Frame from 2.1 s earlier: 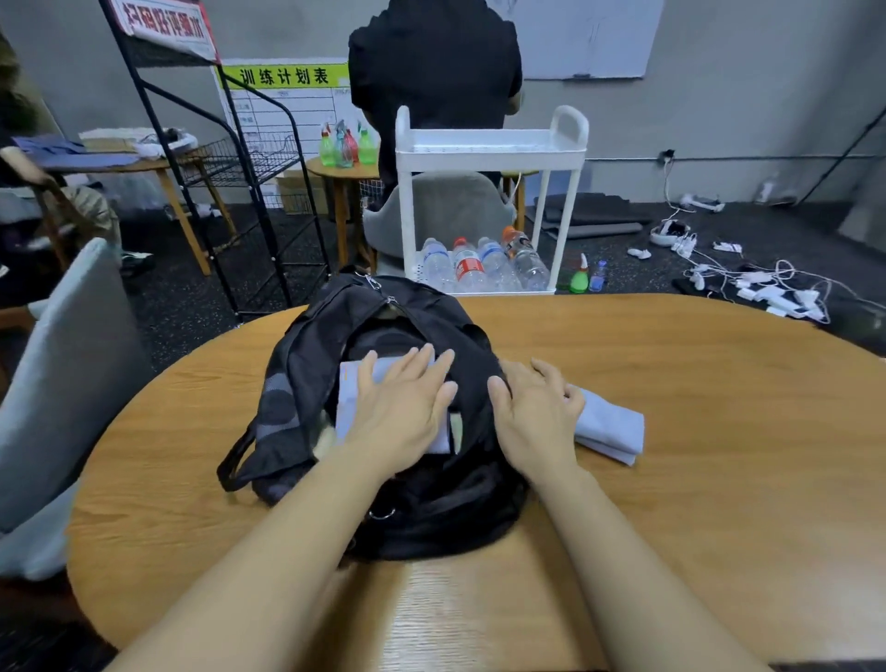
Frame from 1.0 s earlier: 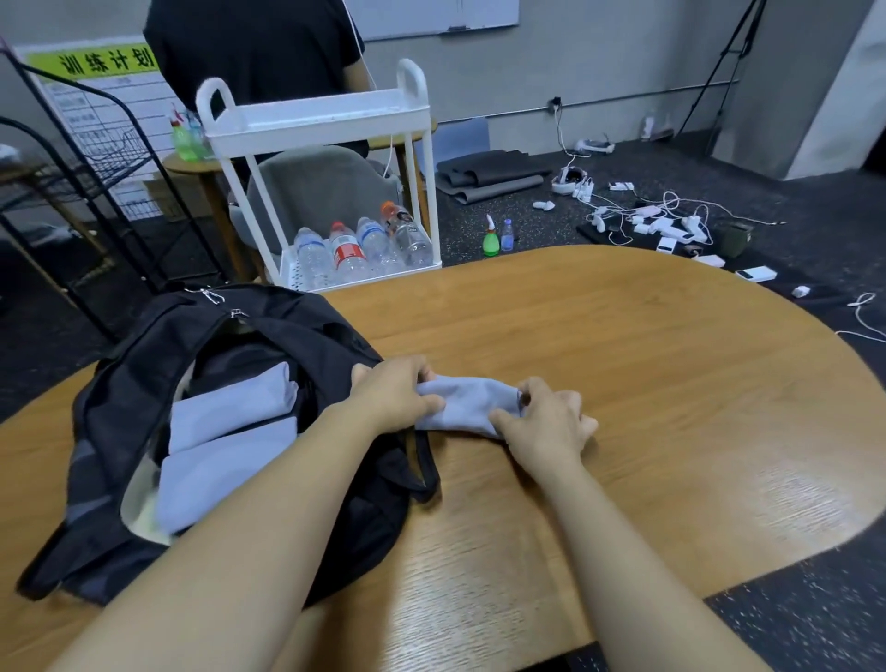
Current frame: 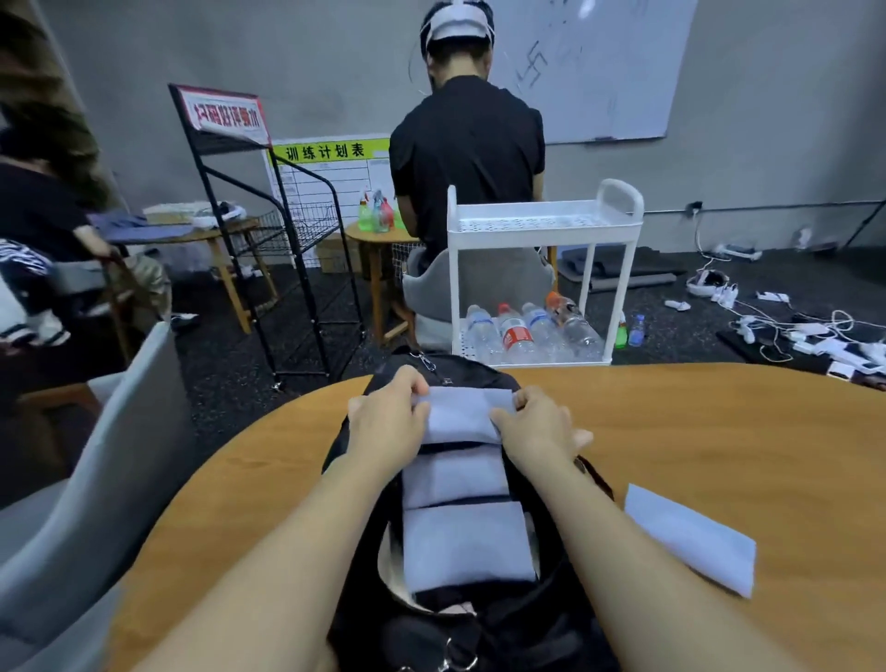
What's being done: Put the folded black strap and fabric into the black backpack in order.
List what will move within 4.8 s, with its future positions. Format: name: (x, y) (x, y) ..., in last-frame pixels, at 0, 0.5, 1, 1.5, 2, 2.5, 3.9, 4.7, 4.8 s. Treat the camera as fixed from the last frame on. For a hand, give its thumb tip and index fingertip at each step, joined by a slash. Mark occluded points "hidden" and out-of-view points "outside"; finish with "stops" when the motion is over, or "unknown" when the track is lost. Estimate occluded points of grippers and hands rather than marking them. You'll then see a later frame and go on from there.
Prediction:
black duffel bag: (464, 533) (464, 533) (464, 533) (464, 533) (464, 533) (464, 533) (464, 533) (452, 482) (453, 483)
folded light blue cloth: (462, 414) (450, 431) (453, 430) (459, 434) (452, 438) stops
folded light blue cloth: (691, 538) (691, 538) (691, 538) (691, 538) (691, 538) (689, 536) (453, 412) (441, 418) (442, 418)
left hand: (412, 395)/(418, 390) (396, 418)/(406, 422) (450, 437)/(441, 405) (450, 441)/(444, 407) (633, 495)/(628, 456) (637, 496)/(648, 487) (416, 390)/(414, 395) (385, 391)/(410, 379) (388, 393)/(409, 378)
right hand: (506, 407)/(513, 411) (481, 418)/(493, 407) (464, 426)/(465, 413) (482, 430)/(475, 423) (708, 508)/(709, 490) (714, 544)/(739, 549) (488, 401)/(481, 394) stops

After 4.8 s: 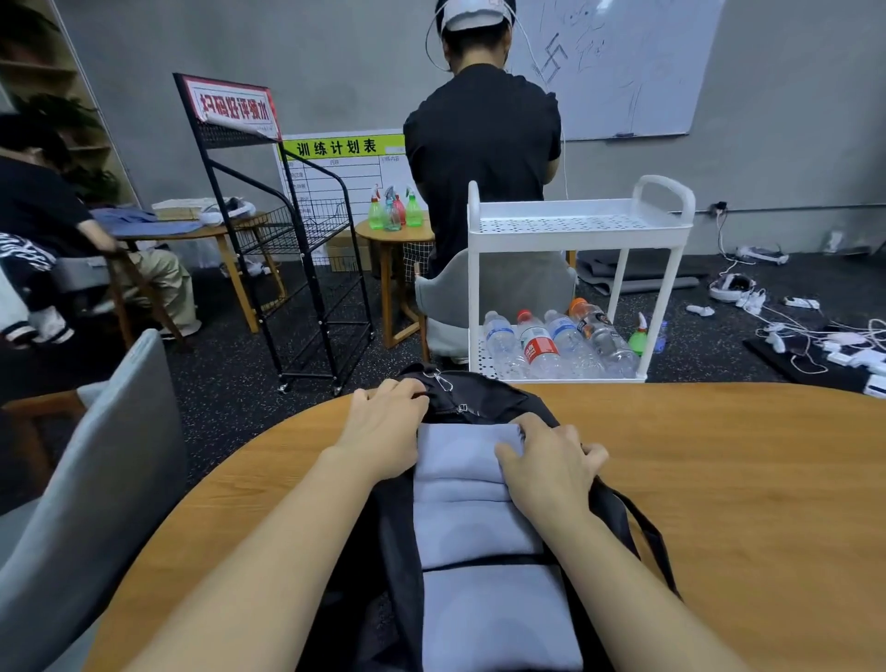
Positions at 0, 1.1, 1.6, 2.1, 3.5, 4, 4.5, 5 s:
folded light blue cloth: (464, 452) (468, 431) (478, 433) (478, 431) (478, 430) (478, 428) (457, 438) (457, 436)
left hand: (402, 420)/(426, 402) (456, 464)/(479, 412) (482, 454)/(483, 412) (486, 458)/(485, 410) (473, 468)/(456, 421) (448, 420)/(471, 388) (427, 425)/(466, 371) (406, 450)/(432, 396)
right hand: (513, 433)/(513, 421) (498, 413)/(503, 407) (557, 412)/(557, 421) (504, 432)/(523, 460) (476, 463)/(471, 450) (451, 474)/(447, 432) (441, 465)/(441, 430) (415, 485)/(423, 444)

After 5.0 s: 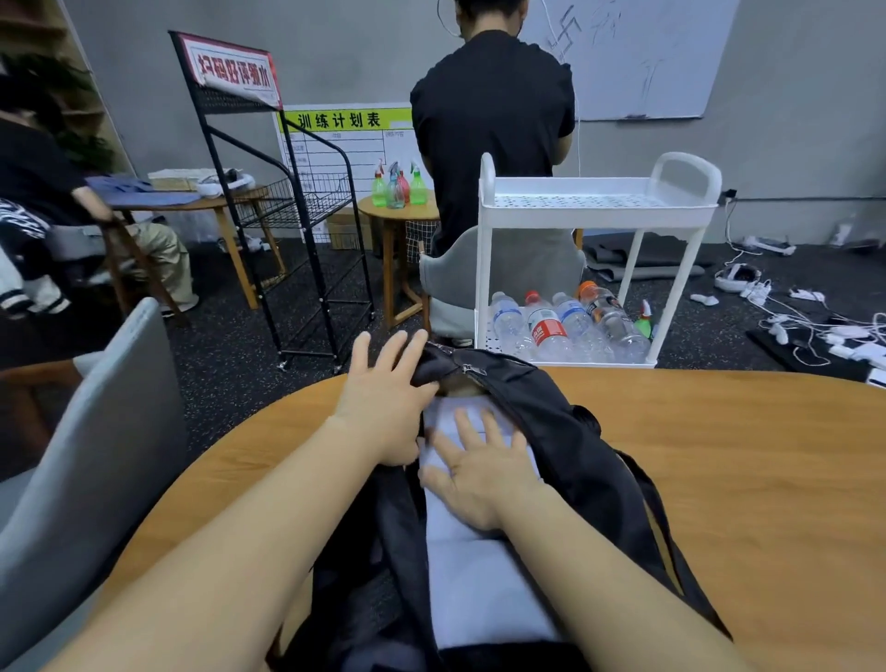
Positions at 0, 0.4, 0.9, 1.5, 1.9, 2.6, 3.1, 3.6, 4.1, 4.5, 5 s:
black duffel bag: (478, 520) (492, 557) (510, 591) (515, 595) (506, 571) (538, 577) (534, 589) (525, 579) (583, 540) (590, 533) (583, 536)
folded light blue cloth: (464, 417) (479, 404) stops
left hand: (414, 430)/(441, 375) (417, 518)/(417, 421) (396, 548)/(397, 442) (446, 560)/(419, 434) (568, 566)/(531, 452) (609, 554)/(566, 458) (581, 484)/(554, 402) (480, 413)/(494, 413) (516, 417)/(506, 421) (602, 520)/(605, 452) (491, 396)/(525, 398)
right hand: (422, 466)/(430, 424) (428, 515)/(436, 457) (427, 571)/(438, 503) (456, 574)/(481, 500) (601, 548)/(658, 500) (691, 437)/(691, 400) (639, 494)/(648, 464) outside/(684, 577) (804, 527)/(789, 470) (695, 514)/(709, 531) (620, 509)/(626, 477)

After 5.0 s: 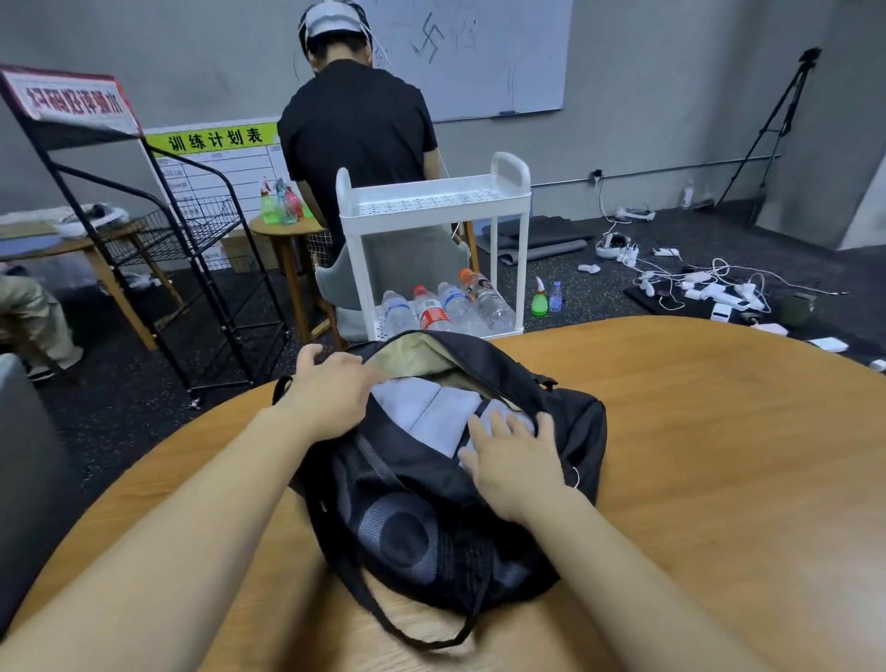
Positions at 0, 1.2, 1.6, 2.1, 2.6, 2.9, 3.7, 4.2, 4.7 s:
black duffel bag: (443, 471) (439, 452) (444, 460) (459, 462) (463, 467) (450, 462) (453, 470) (453, 467) (470, 469)
left hand: (358, 378)/(392, 375) (301, 373)/(301, 382) (319, 415)/(304, 416) (341, 393)/(321, 386) (297, 427)/(275, 380) (316, 408)/(299, 415) (288, 410)/(298, 398) (233, 425)/(261, 419) (417, 364)/(428, 359)
right hand: (469, 443)/(479, 420) (633, 383)/(609, 371) (618, 370)/(601, 365) (575, 363)/(561, 345) (347, 382)/(348, 343) (297, 389)/(285, 369) (309, 392)/(316, 393) (407, 348)/(410, 337) (446, 347)/(450, 343)

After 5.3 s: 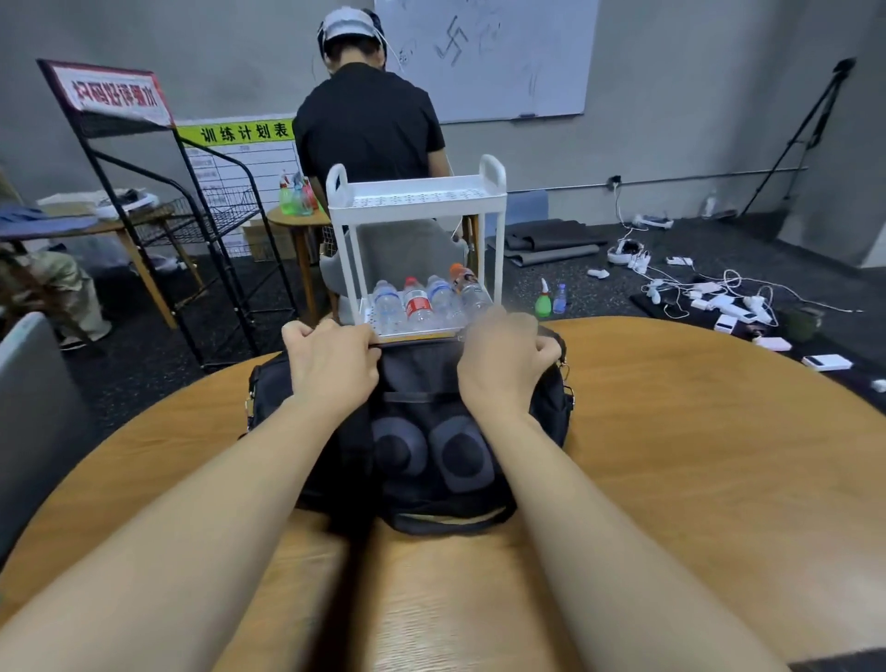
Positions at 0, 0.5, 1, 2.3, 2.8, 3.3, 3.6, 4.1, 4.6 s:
black duffel bag: (413, 432) (419, 432) (419, 429) (418, 408) (411, 333) (383, 209) (373, 107) (397, 76) (417, 103)
left hand: (368, 340)/(370, 344) (353, 348)/(358, 353) (357, 344)/(362, 346) (347, 291)/(319, 324) (358, 225)/(340, 245) (329, 122)/(314, 135) (302, 32)/(293, 28) outside (354, 23)/(357, 20)
right hand: (480, 328)/(480, 329) (572, 316)/(571, 317) (580, 324)/(581, 325) (461, 287)/(511, 313) (456, 231)/(500, 242) (427, 123)/(472, 110) (420, 13)/outside outside (465, 18)/(481, 21)

